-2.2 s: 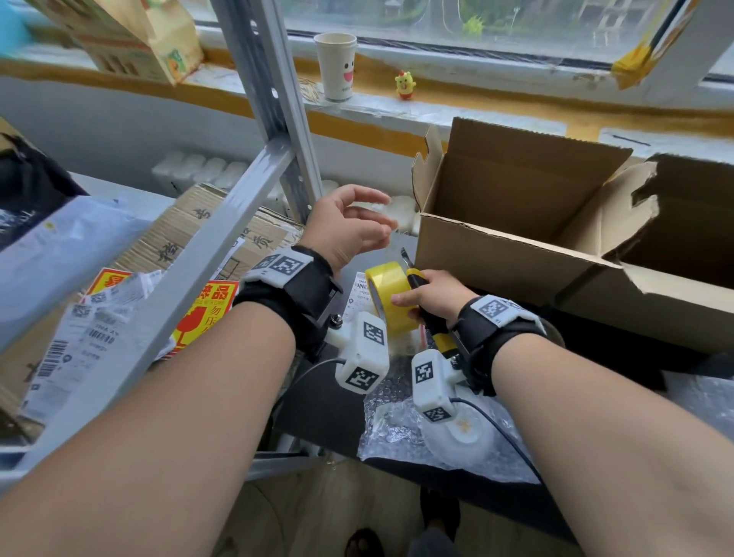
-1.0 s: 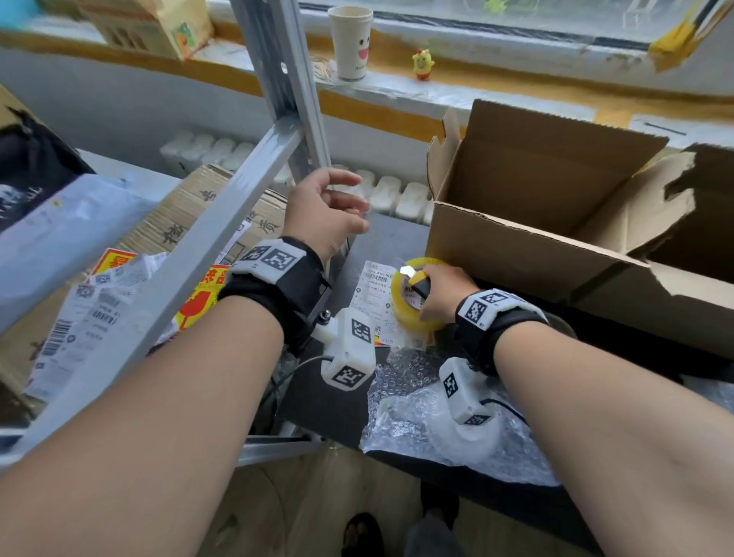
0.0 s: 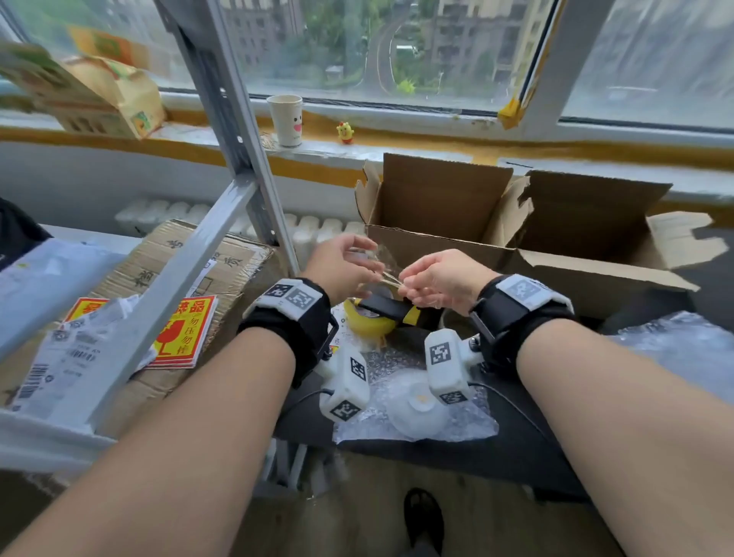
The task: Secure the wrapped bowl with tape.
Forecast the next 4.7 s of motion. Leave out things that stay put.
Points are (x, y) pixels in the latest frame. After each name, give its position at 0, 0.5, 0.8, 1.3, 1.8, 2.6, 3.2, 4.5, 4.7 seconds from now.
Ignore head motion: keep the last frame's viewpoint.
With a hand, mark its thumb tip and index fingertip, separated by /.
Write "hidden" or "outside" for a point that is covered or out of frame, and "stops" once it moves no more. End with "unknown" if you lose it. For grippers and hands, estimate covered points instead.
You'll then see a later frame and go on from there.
clear tape strip: (385, 266) (462, 301) (458, 302) (457, 313) (457, 310) (448, 308) (427, 332) stops
left hand: (377, 282)/(376, 252) (364, 334)/(371, 328) (387, 363)/(399, 342) (399, 357)/(411, 330) (398, 348)/(408, 328) (396, 337)/(400, 327) (398, 337)/(396, 342) (401, 383)/(400, 376) (413, 406)/(418, 368)
right hand: (410, 288)/(404, 283) (464, 323)/(467, 322) (457, 321)/(462, 321) (458, 332)/(466, 329) (458, 329)/(467, 327) (455, 335)/(457, 326) (432, 358)/(435, 349) (431, 359)/(427, 346) (432, 365)/(428, 346)

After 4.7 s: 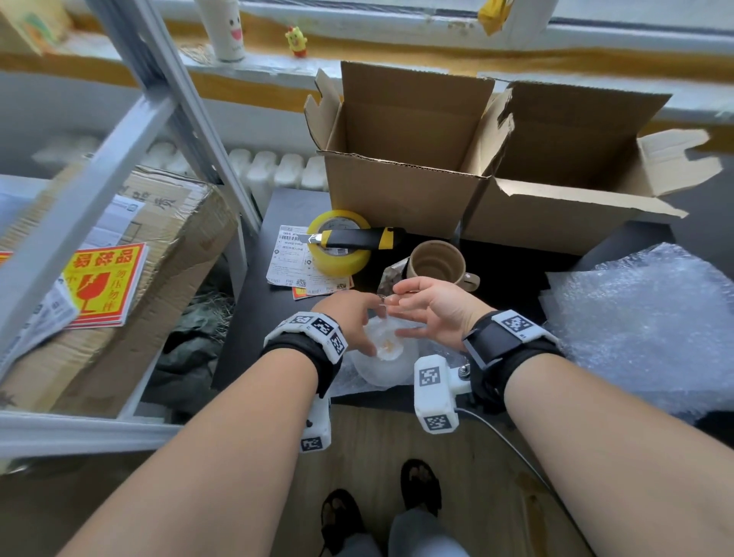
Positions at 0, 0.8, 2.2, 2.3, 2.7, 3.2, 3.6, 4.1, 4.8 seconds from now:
clear tape strip: (392, 279) (401, 309) hidden hidden hidden hidden hidden hidden hidden
bubble-wrapped white bowl: (387, 353) (394, 356) (393, 357) (394, 357) (395, 357) (402, 350) (394, 352) (404, 360) (401, 357)
left hand: (379, 353)/(384, 314) (374, 348)/(374, 338) (404, 325)/(391, 323) (398, 322)/(391, 321) (415, 313)/(386, 313) (383, 308)/(379, 303) (386, 304)/(396, 301) (384, 392)/(408, 323) (387, 386)/(402, 324)
right hand: (397, 310)/(392, 290) (398, 326)/(424, 274) (392, 342)/(424, 271) (388, 343)/(424, 270) (396, 339)/(426, 271) (390, 341)/(425, 273) (390, 341)/(424, 271) (400, 339)/(429, 275) (405, 349)/(409, 292)

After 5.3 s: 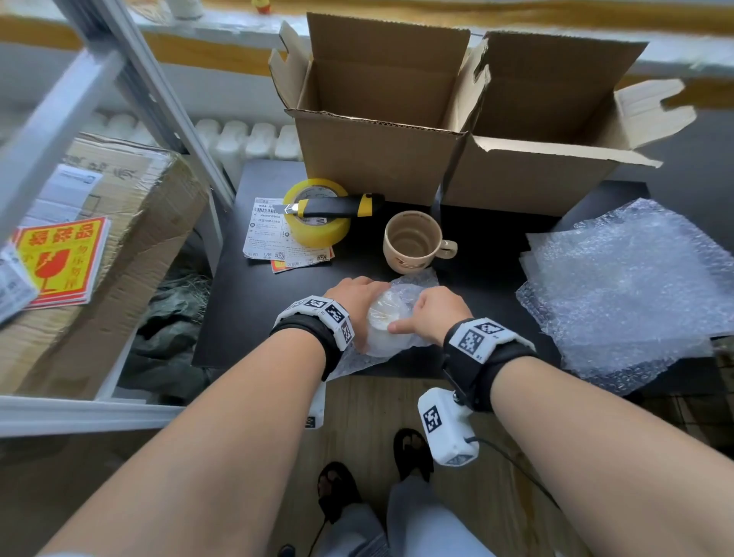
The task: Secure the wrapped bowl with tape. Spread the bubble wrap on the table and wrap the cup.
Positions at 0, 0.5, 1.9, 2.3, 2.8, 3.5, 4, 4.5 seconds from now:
bubble-wrapped white bowl: (389, 320) (367, 310) (535, 233) stops
bubble wrap sheet: (625, 289) (625, 289) (625, 289) (614, 282) (591, 256) (668, 204) (637, 243) (604, 284)
left hand: (369, 353)/(387, 287) (356, 323)/(351, 305) (511, 253)/(520, 258) (523, 255)/(529, 257) (587, 220)/(553, 199) (665, 114)/(675, 71) (602, 216)/(599, 223) (559, 260)/(555, 266)
right hand: (385, 330)/(417, 317) (373, 308)/(406, 320) (555, 296)/(582, 262) (615, 266)/(599, 258) (658, 207)/(644, 197) (718, 171)/(721, 154) outside outside

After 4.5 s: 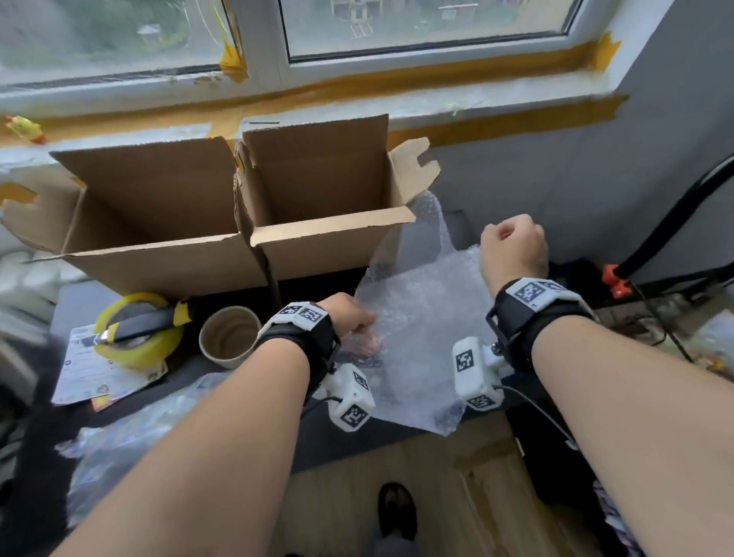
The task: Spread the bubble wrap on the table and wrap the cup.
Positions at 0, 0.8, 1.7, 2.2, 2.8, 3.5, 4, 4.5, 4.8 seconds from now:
beige mug: (231, 336) (231, 336) (231, 336) (220, 327) (201, 303) (240, 316) (306, 339) (326, 358) (329, 357)
bubble wrap sheet: (422, 327) (380, 340) (340, 383) (320, 379) (308, 347) (286, 398) (286, 398) (286, 398) (300, 411)
left hand: (374, 318)/(366, 329) (332, 342)/(320, 349) (208, 335)/(191, 320) (198, 338)/(202, 338) (172, 316)/(189, 310) (218, 330)/(227, 321) (253, 324)/(260, 342) (270, 368)/(256, 351) (286, 365)/(265, 370)
right hand: (495, 227)/(492, 235) (405, 311)/(422, 281) (293, 373)/(299, 352) (293, 359)/(289, 362) (290, 316)/(292, 318) (288, 265)/(300, 284) (341, 333)/(339, 340) (354, 350)/(353, 359) (354, 352)/(352, 354)

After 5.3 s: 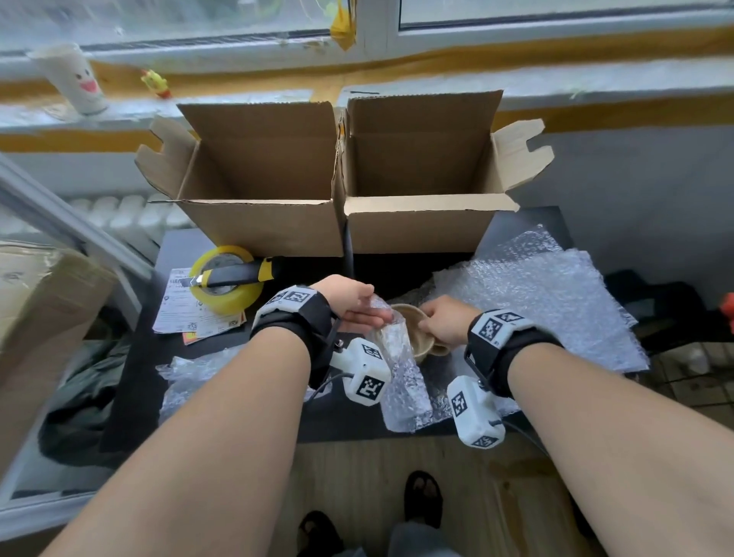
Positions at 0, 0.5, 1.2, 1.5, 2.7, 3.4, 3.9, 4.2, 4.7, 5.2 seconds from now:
beige mug: (409, 333) (402, 343) (394, 345) (379, 341) (413, 306) (377, 286) (390, 284) (379, 283) (384, 293) (385, 295)
bubble wrap sheet: (404, 370) (403, 370) (406, 369) (406, 375) (419, 314) (383, 303) (380, 303) (371, 294) (375, 295) (379, 294)
left hand: (371, 287)/(378, 307) (378, 338)/(370, 317) (371, 336)/(366, 328) (379, 339)/(369, 333) (371, 313)/(387, 316) (373, 284)/(381, 287) (345, 287)/(356, 311) (363, 258)/(379, 274) (366, 268)/(384, 284) (361, 260)/(372, 275)
right hand: (422, 326)/(417, 333) (407, 326)/(409, 333) (392, 313)/(400, 315) (374, 379)/(389, 362) (435, 296)/(433, 298) (394, 272)/(393, 274) (402, 267)/(398, 272) (396, 266)/(385, 281) (397, 267)/(384, 284) (373, 276)/(397, 275)

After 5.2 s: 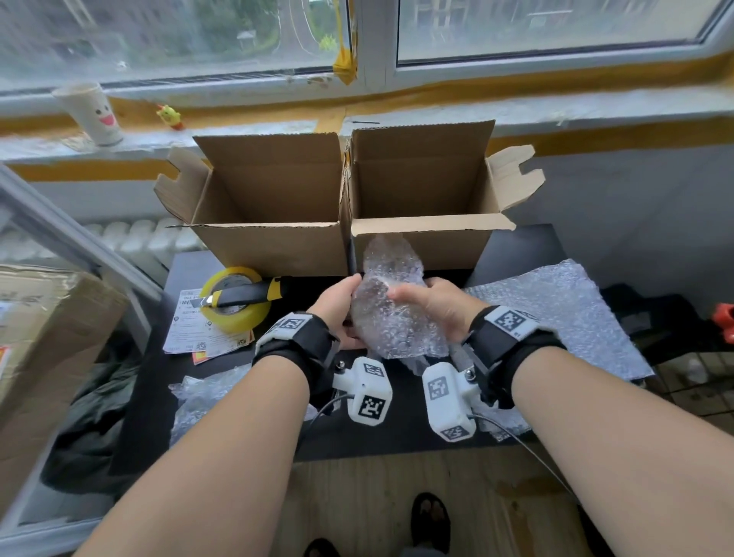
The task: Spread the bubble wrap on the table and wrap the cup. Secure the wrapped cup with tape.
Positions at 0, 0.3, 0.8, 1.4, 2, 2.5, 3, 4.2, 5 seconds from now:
black and yellow utility knife: (244, 294) (244, 294) (244, 294) (244, 294) (244, 294) (244, 294) (244, 294) (245, 290) (275, 285)
beige mug: (391, 311) (398, 302) (415, 288) (407, 293) (378, 306) (386, 318) (393, 314) hidden hidden
bubble wrap sheet: (393, 308) (399, 302) (403, 297) (402, 295) (380, 300) (396, 308) (403, 312) (404, 285) (404, 285)
left hand: (368, 278)/(378, 292) (357, 301)/(359, 308) (362, 317)/(358, 323) (369, 320)/(380, 308) (369, 284)/(378, 309) (381, 304)/(369, 295) (389, 312)/(381, 291) (206, 326)/(224, 306) (228, 312)/(237, 303)
right hand: (380, 293)/(402, 292) (406, 294)/(412, 298) (429, 285)/(423, 288) (420, 286)/(407, 286) (389, 313)/(376, 314) (416, 343)/(398, 326) (400, 347)/(401, 367) (268, 296)/(263, 269) (291, 314)/(307, 298)

